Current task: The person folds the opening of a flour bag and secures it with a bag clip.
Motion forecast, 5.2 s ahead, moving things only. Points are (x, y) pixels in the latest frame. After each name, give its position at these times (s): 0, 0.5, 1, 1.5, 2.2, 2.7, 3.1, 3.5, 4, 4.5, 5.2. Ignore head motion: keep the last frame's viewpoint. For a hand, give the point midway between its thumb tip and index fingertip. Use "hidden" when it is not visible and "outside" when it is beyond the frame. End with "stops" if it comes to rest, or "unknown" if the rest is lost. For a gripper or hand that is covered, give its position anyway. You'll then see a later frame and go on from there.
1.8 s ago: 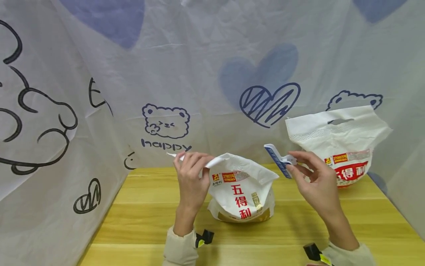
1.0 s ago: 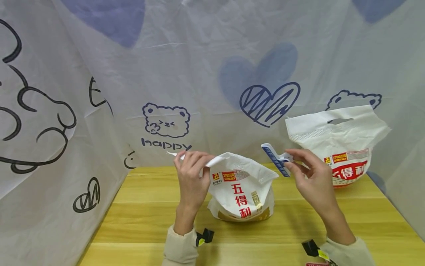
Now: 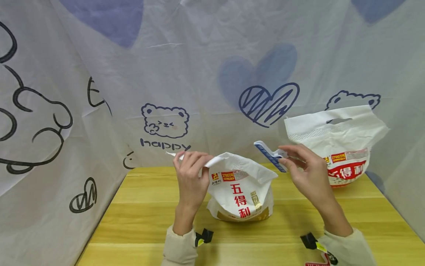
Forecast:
blue bag clip: (272, 156) (269, 157) (270, 160) (269, 160) (266, 161) (264, 162) (262, 163) (261, 164) (259, 165) (256, 166) (252, 166)
right hand: (275, 154) (274, 155) (275, 155) (272, 154) (268, 155) (266, 156) (264, 157) (263, 158) (262, 159) (258, 161) (255, 160)

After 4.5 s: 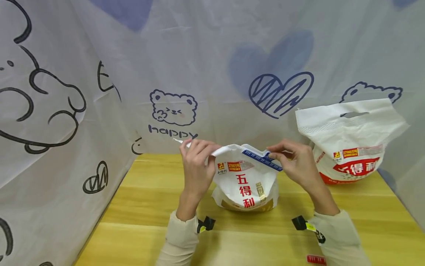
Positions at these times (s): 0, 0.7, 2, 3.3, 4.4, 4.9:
left hand: (216, 148) (218, 143) (219, 143) (212, 158) (237, 197) (237, 197)
right hand: (265, 153) (262, 152) (260, 152) (271, 167) (258, 195) (256, 196)

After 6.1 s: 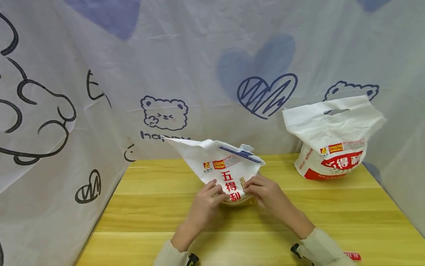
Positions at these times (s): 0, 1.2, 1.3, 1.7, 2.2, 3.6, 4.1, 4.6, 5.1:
white and gold flour bag: (226, 171) (185, 163) (183, 163) (175, 160) (163, 157) (148, 152) stops
left hand: (222, 193) (186, 183) (183, 183) (176, 180) (164, 176) (149, 170) (149, 170) (149, 171) (155, 174)
right hand: (243, 189) (204, 178) (201, 177) (195, 175) (184, 172) (166, 168) (168, 168) (170, 171) (179, 174)

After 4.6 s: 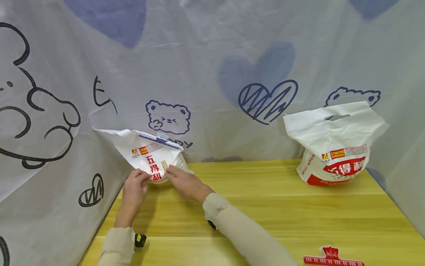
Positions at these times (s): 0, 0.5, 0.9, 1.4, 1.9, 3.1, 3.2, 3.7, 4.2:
left hand: (151, 175) (157, 178) (166, 180) (181, 180) (191, 180) (236, 181) (242, 182) (267, 184) (293, 185)
right hand: (172, 175) (181, 178) (198, 178) (219, 176) (232, 177) (278, 174) (282, 175) (307, 174) (326, 176)

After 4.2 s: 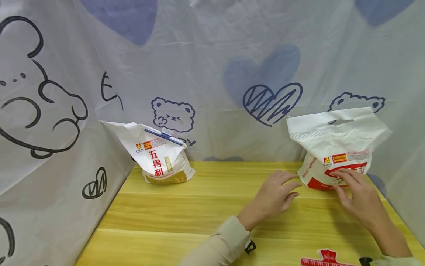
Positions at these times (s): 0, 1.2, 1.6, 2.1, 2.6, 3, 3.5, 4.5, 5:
white and red flour bag: (337, 148) (337, 148) (336, 149) (335, 151) (329, 151) (324, 151) (310, 152) (291, 154) (285, 155)
left hand: (294, 187) (326, 183) (329, 177) (330, 175) (323, 174) (318, 174) (305, 174) (288, 175) (282, 175)
right hand: (326, 179) (341, 175) (345, 175) (344, 174) (337, 175) (334, 176) (321, 176) (303, 175) (298, 177)

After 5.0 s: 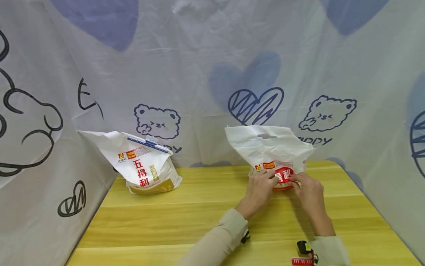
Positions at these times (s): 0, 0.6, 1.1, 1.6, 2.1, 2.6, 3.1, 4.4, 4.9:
white and red flour bag: (272, 157) (261, 159) (248, 163) (239, 165) (232, 169) (226, 173) (224, 176) (221, 187) (221, 185)
left hand: (269, 177) (258, 181) (247, 185) (238, 187) (230, 191) (226, 195) (223, 200) (218, 214) (217, 213)
right hand: (284, 177) (274, 180) (263, 185) (255, 187) (248, 192) (244, 195) (242, 200) (239, 211) (240, 210)

